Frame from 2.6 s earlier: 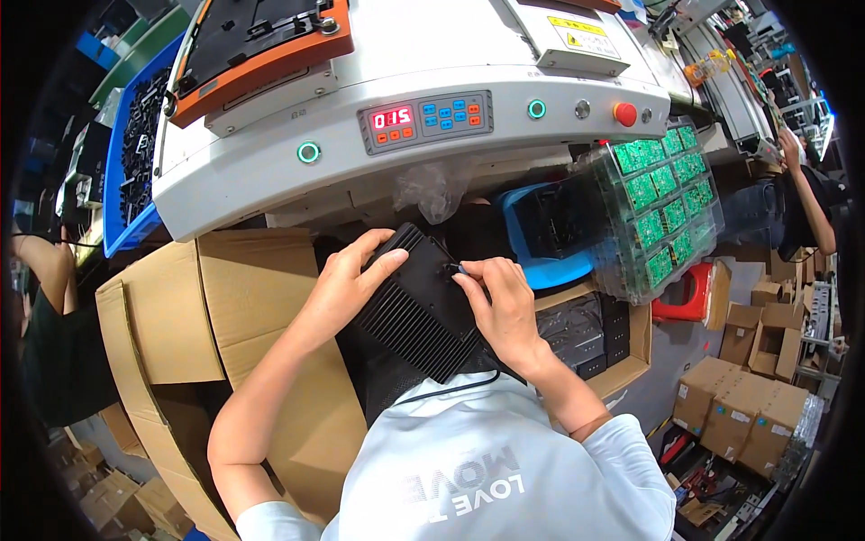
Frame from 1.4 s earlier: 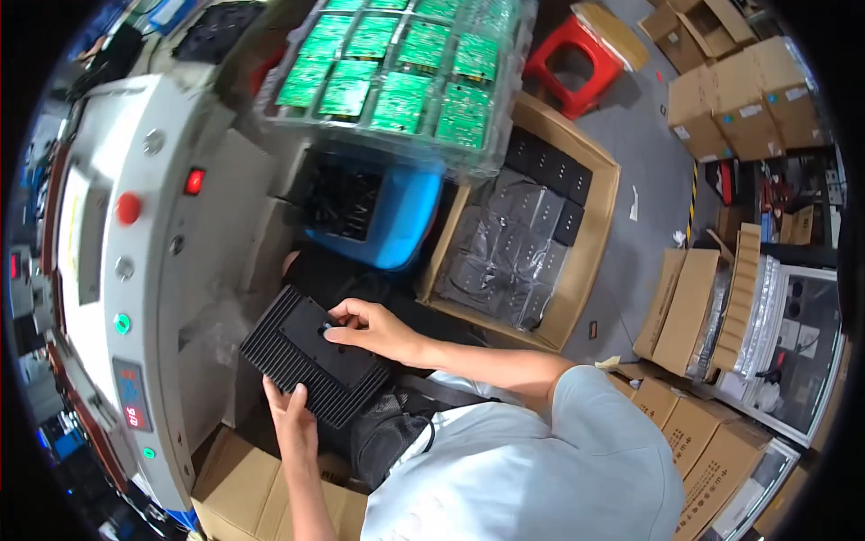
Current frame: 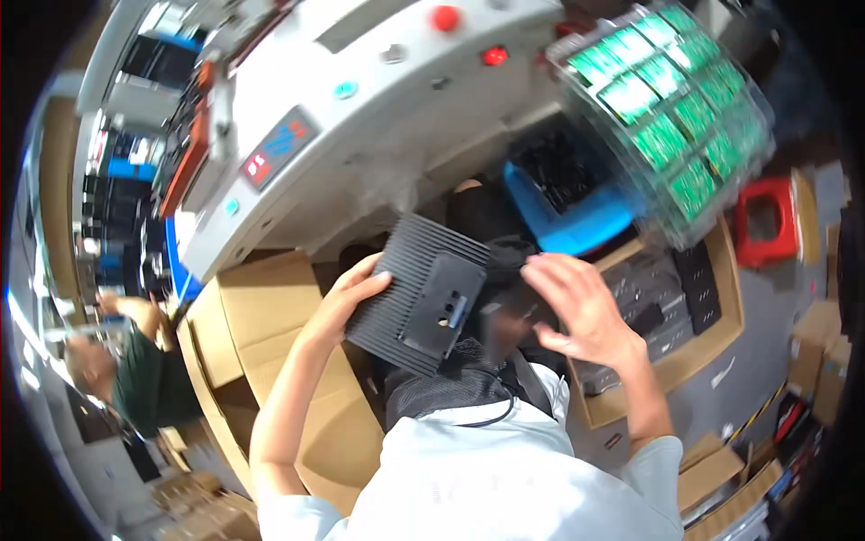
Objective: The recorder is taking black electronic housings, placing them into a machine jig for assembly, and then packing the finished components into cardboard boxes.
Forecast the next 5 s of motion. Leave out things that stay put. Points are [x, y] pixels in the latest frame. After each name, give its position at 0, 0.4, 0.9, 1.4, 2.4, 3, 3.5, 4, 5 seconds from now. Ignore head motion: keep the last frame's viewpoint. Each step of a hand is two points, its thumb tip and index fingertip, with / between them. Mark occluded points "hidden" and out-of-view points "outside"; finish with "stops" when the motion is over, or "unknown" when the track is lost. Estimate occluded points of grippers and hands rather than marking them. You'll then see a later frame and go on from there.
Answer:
black ribbed plastic housing: [419, 295] [319, 329] [300, 331] [276, 287] [274, 282] [268, 277] [279, 267] [207, 260] [178, 129]
black ribbed plastic housing: [175, 147] [175, 147] [175, 147] [175, 147] [175, 147] [179, 131] outside outside hidden
flat black cover panel: [507, 325] [378, 339] [378, 333] hidden hidden hidden hidden hidden hidden
left hand: [386, 276]/[397, 258] [335, 288]/[358, 267] [297, 262]/[339, 263] [291, 303]/[320, 273] [314, 295]/[334, 276] [303, 296]/[315, 276] [293, 292]/[303, 258] [216, 280]/[230, 244] [191, 171]/[175, 152]
right hand: [551, 322]/[536, 272] [438, 317]/[362, 315] [416, 319]/[349, 301] [371, 268]/[369, 257] [216, 53]/[238, 37] [196, 110]/[220, 77] outside outside [192, 84]/[210, 77]

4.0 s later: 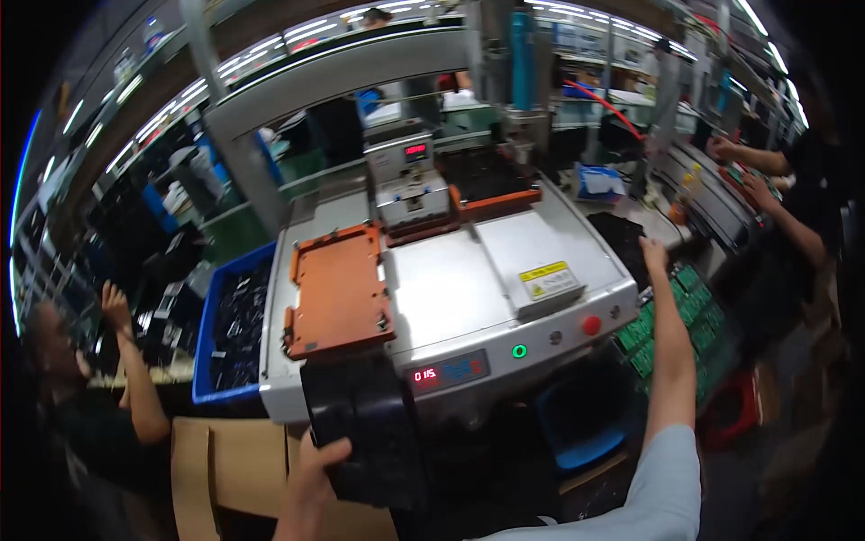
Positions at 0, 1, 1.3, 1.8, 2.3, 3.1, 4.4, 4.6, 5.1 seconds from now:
black ribbed plastic housing: [365, 430] [354, 266] [354, 274] [347, 276] [344, 277] [338, 252] stops
left hand: [352, 445]/[349, 410] [345, 329]/[324, 292] [361, 341]/[333, 291] [368, 351]/[358, 289] [366, 346]/[354, 288] [376, 406]/[380, 387] [395, 445]/[413, 440] [395, 442]/[414, 437] [387, 435]/[403, 427]
right hand: [646, 236]/[654, 238] [365, 238]/[388, 247] [372, 262]/[424, 262] [382, 208]/[399, 213] [394, 309]/[409, 302] [386, 221]/[383, 211] [612, 274]/[612, 263] [596, 240]/[600, 236] [529, 180]/[546, 183]

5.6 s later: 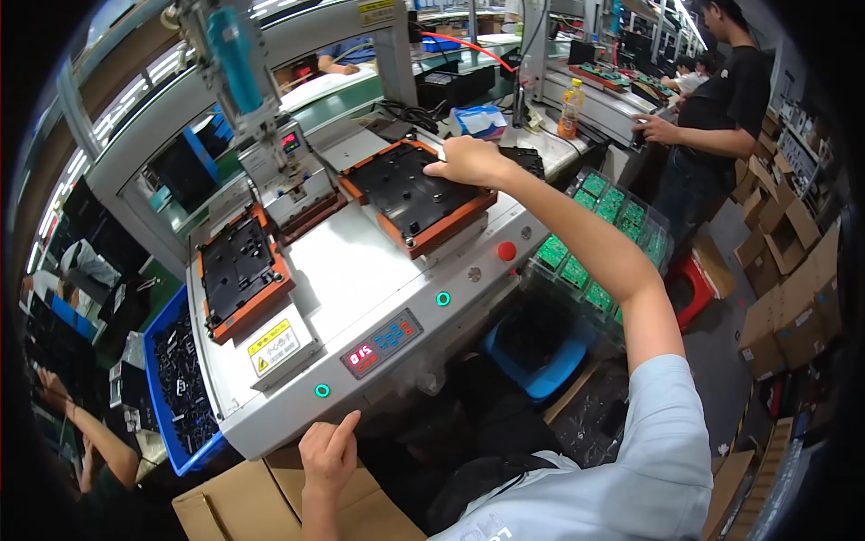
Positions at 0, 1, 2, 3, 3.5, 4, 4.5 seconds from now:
black ribbed plastic housing: [412, 187] [502, 160] hidden hidden [498, 162] stops
black ribbed plastic housing: hidden hidden hidden outside [376, 478] [408, 420] [397, 398]
left hand: [344, 431]/[357, 416] [331, 435]/[338, 419] outside outside [402, 530]/[420, 525] [427, 483]/[455, 473] [446, 495]/[414, 445]
right hand: [425, 172]/[454, 161] [527, 153]/[536, 155] [580, 196]/[571, 186] [383, 465]/[367, 463] [442, 419]/[400, 422] [461, 403]/[435, 382] [456, 424]/[447, 410]

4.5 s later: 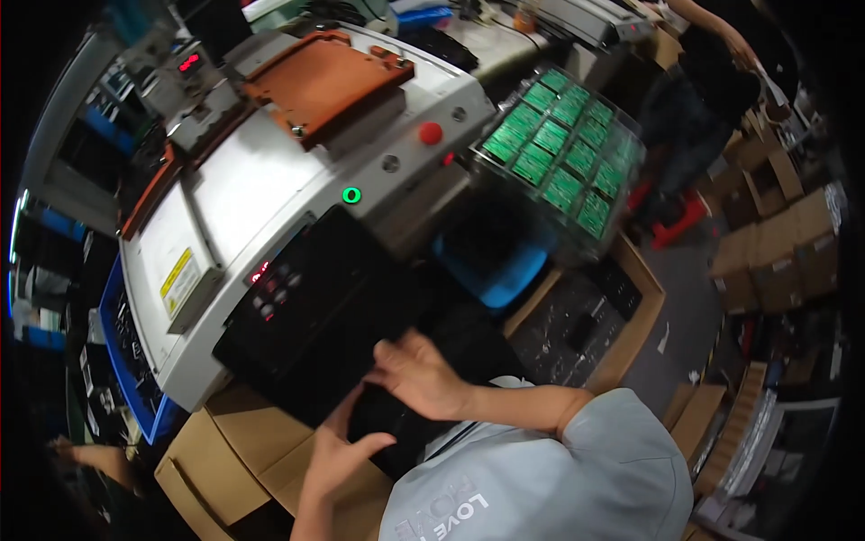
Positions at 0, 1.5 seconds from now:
black ribbed plastic housing: [318, 318] [328, 365]
left hand: [384, 431]/[348, 372] [337, 384]/[335, 375]
right hand: [383, 347]/[373, 330] [399, 314]/[391, 299]

